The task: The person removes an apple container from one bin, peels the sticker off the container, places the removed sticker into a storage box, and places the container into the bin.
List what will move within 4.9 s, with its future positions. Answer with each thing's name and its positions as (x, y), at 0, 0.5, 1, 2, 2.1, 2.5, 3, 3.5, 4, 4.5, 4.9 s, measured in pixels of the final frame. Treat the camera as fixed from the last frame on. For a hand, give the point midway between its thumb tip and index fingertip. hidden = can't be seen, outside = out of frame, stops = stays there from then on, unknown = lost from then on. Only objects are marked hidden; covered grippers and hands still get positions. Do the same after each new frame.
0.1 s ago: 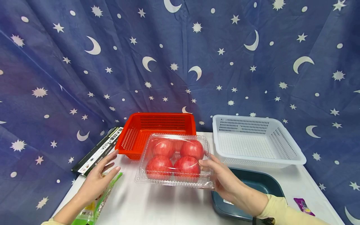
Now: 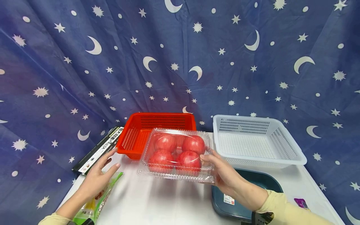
clear plastic container of red apples: (177, 154) (178, 141) (176, 139) (172, 131) (171, 131) (168, 127) (162, 127) (158, 128) (157, 131) stops
left hand: (118, 156) (120, 148) (122, 150) stops
right hand: (202, 152) (200, 140) (197, 136) (192, 128) (192, 127) (187, 124) (179, 123) (174, 124) (171, 126) stops

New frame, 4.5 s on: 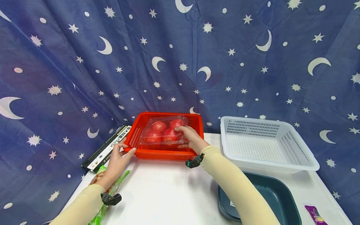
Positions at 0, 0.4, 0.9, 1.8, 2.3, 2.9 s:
right hand: (177, 128) (176, 128) (177, 130) (181, 134) (182, 130) (188, 124)

